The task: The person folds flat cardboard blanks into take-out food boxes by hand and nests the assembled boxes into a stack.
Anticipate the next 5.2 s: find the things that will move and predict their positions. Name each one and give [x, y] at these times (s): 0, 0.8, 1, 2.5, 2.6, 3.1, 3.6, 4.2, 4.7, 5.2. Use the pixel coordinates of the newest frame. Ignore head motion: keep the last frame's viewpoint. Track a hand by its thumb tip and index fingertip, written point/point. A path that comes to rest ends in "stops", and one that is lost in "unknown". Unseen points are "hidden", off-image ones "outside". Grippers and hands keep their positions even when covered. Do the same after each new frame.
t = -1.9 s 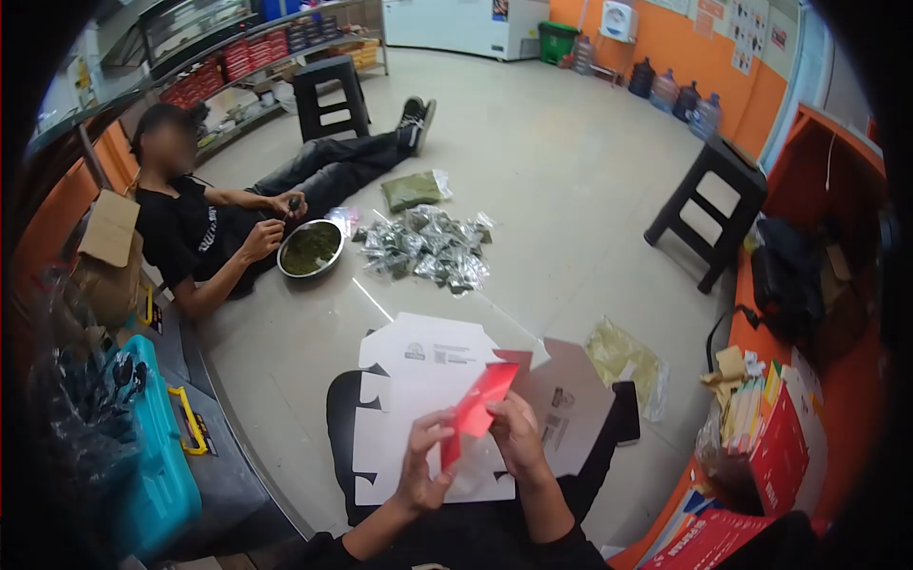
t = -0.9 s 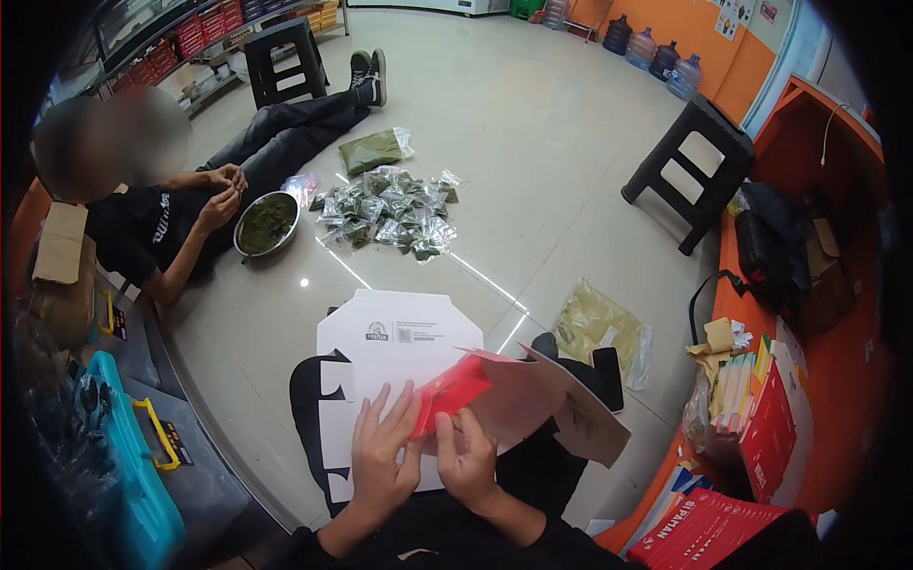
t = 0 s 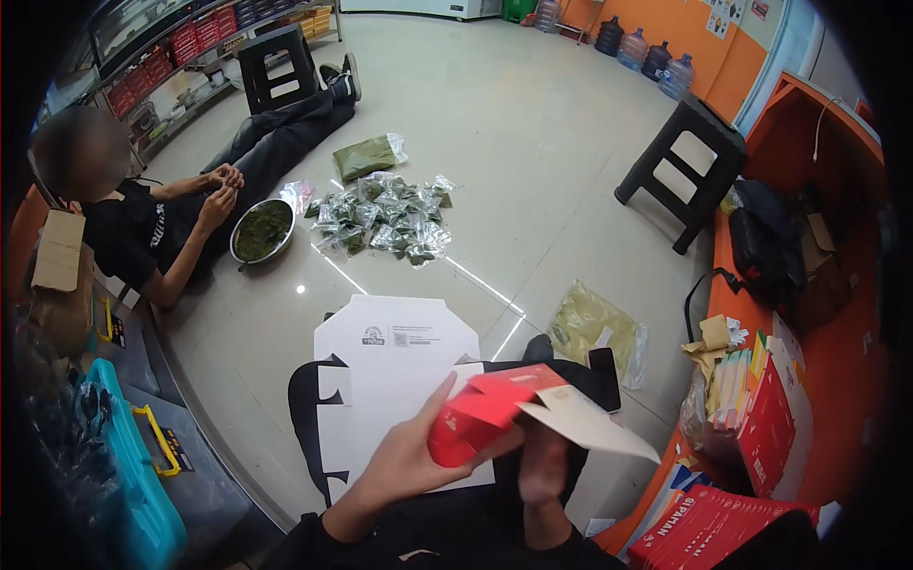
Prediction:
red and white take-out box: [502, 408] [541, 389] [547, 397] [475, 310] [476, 313] [471, 310] [447, 302] [364, 300] [290, 307] [301, 344]
stack of nested red take-out boxes: [728, 527] [728, 527] [728, 527] [735, 562] [736, 563] [734, 558] [728, 522] [608, 227] [489, 253] [492, 267]
left hand: [476, 461]/[454, 377] [528, 440]/[526, 368] [540, 441]/[540, 370] [404, 348]/[420, 329] [403, 344]/[422, 328] [408, 340]/[420, 323] [390, 338]/[408, 323] [317, 352]/[337, 333] [261, 365]/[277, 342] [242, 381]/[257, 359]
right hand: [546, 449]/[531, 396] [563, 429]/[589, 415] [563, 428]/[585, 407] unknown

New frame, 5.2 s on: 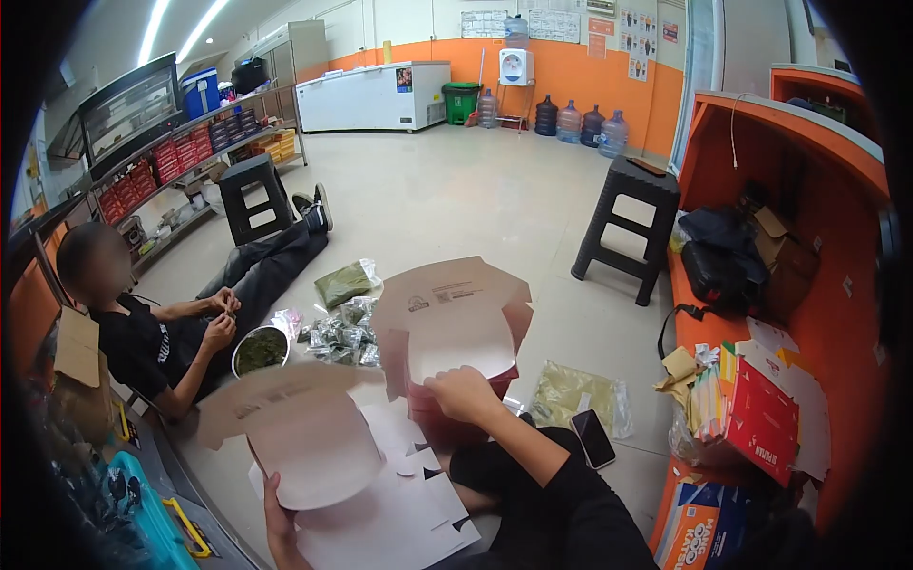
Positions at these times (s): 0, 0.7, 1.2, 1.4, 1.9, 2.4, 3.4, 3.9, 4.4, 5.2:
red and white take-out box: [314, 445] [449, 525] stops
left hand: [268, 472]/[278, 457] [253, 491]/[229, 442] [412, 349]/[395, 338] [403, 349]/[397, 337] [406, 347]/[396, 328] [414, 341]/[399, 326] [404, 340]/[391, 318] [442, 338]/[422, 327] [504, 343]/[486, 338] [494, 359]/[481, 355]
right hand: [441, 387]/[438, 388] [439, 384]/[431, 383] [438, 385]/[435, 384] [479, 356]/[481, 337] [517, 350]/[512, 336] [517, 364]/[515, 338] [502, 390]/[512, 373] [498, 403]/[506, 380] [495, 401]/[505, 377] [486, 406]/[501, 384]

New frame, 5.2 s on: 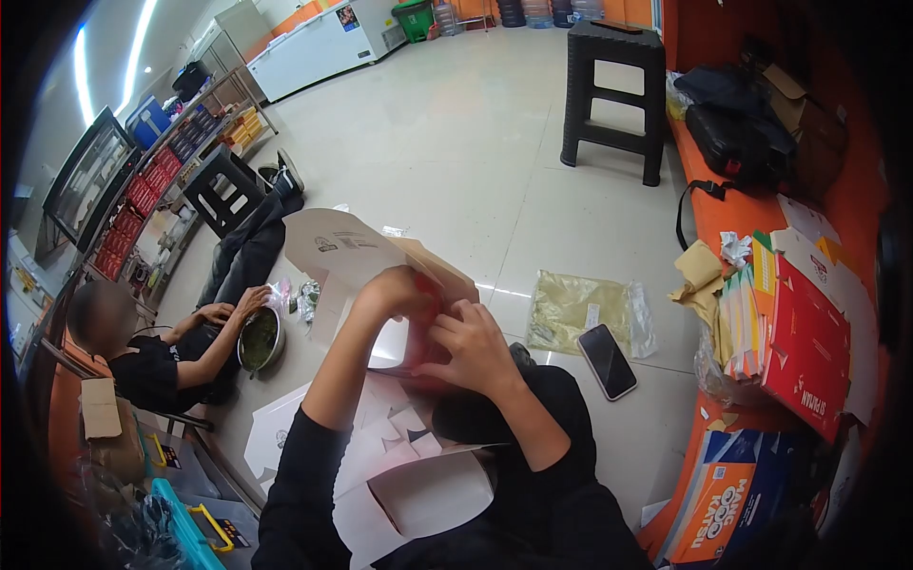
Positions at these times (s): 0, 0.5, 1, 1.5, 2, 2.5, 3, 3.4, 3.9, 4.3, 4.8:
stack of nested red take-out boxes: [392, 321] [377, 320] [366, 317] [358, 313] [380, 315] [389, 321] [380, 322] [376, 317] [381, 323] stops
left hand: [430, 300]/[419, 297] [320, 290]/[304, 298] [347, 355]/[310, 324] [346, 373]/[305, 336] [331, 292]/[330, 294] [334, 289]/[330, 282] [364, 288]/[344, 289] [441, 268]/[419, 273] [435, 279]/[417, 272] [435, 280]/[428, 275] [445, 290]/[437, 273]
right hand: [422, 364]/[435, 334] [393, 329]/[434, 302] [429, 273]/[444, 276] [434, 271]/[446, 269] [431, 273]/[435, 289] [437, 289]/[445, 286] [438, 290]/[443, 283] [431, 288]/[445, 287] [431, 282]/[448, 280] [436, 284]/[441, 281] [444, 290]/[446, 283]

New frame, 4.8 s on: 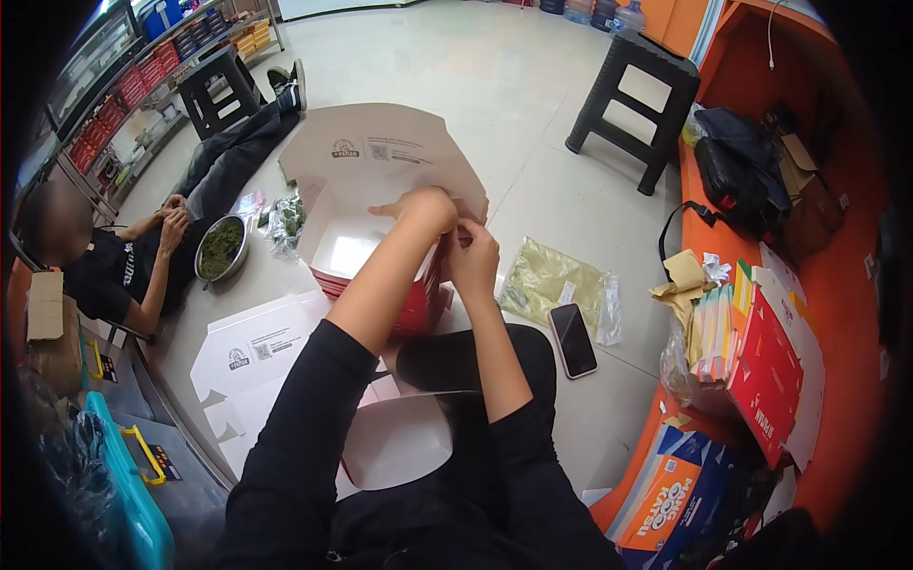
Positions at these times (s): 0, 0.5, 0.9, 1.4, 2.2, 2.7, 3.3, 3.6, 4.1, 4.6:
stack of nested red take-out boxes: [378, 249] [396, 250] [382, 245] [380, 246] [381, 248] [387, 235] [387, 223] [378, 227] stops
left hand: [449, 226]/[441, 209] [423, 194]/[394, 206] [327, 163]/[321, 182] [329, 170]/[325, 195] [326, 177]/[326, 197] [334, 185]/[329, 211] [344, 180]/[338, 192] [334, 182]/[328, 195] [324, 207]/[332, 216] [316, 202]/[321, 210]
right hand: [451, 223]/[452, 218] [464, 220]/[449, 225] [443, 197]/[453, 211] [445, 199]/[452, 209] [438, 209]/[451, 218] [440, 231]/[448, 226] [431, 201]/[444, 210] [419, 205]/[439, 208] [433, 275]/[446, 251] [420, 285]/[436, 253]

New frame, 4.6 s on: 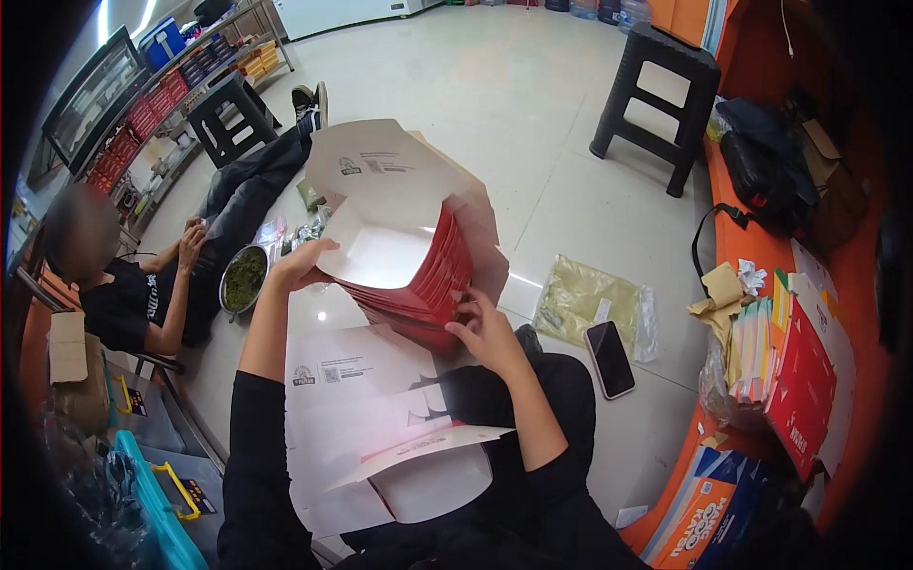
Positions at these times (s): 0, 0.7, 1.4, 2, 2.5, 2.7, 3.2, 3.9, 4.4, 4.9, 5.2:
left hand: [336, 238]/[343, 245] [335, 238]/[339, 243] [331, 243]/[337, 246] [334, 255]/[340, 251] [329, 250]/[332, 247] [335, 239]/[318, 218] [457, 242]/[439, 238] [440, 249]/[444, 251] [458, 257]/[453, 252] [458, 260]/[455, 249] [469, 260]/[449, 263]
right hand: [452, 322]/[467, 286] [449, 322]/[461, 296] [447, 327]/[456, 313] [455, 322]/[469, 293] [454, 322]/[464, 282] [454, 323]/[463, 285] [453, 325]/[463, 286] [451, 325]/[460, 289] [450, 331]/[464, 292] stops

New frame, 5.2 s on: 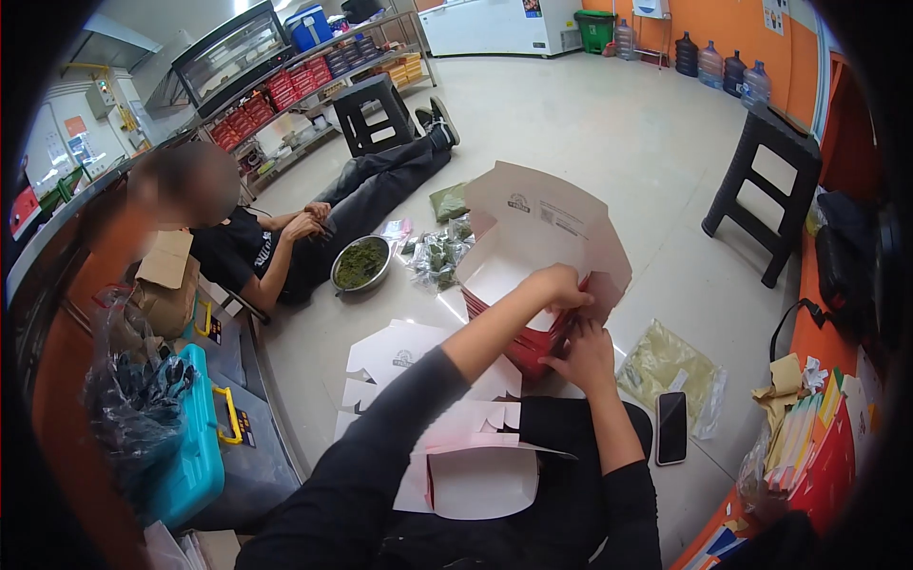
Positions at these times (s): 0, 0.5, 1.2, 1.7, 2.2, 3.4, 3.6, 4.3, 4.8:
stack of nested red take-out boxes: [525, 285] [532, 287] [536, 291] [540, 287] [548, 280] [542, 286] [543, 285] [549, 285] [551, 286]
left hand: [583, 299]/[565, 298] [474, 200]/[470, 215] [506, 226]/[485, 242] [517, 224]/[505, 225] [516, 225]/[507, 225] [487, 239]/[467, 253] [489, 239]/[469, 255] [498, 244]/[481, 257] [500, 249]/[485, 261]
right hand: [546, 357]/[569, 333] [582, 307]/[582, 332] [598, 305]/[581, 344] [574, 338]/[578, 346] [593, 309]/[611, 297] [581, 308]/[589, 290] [582, 306]/[591, 286] [602, 298]/[609, 279] [605, 297]/[613, 278]

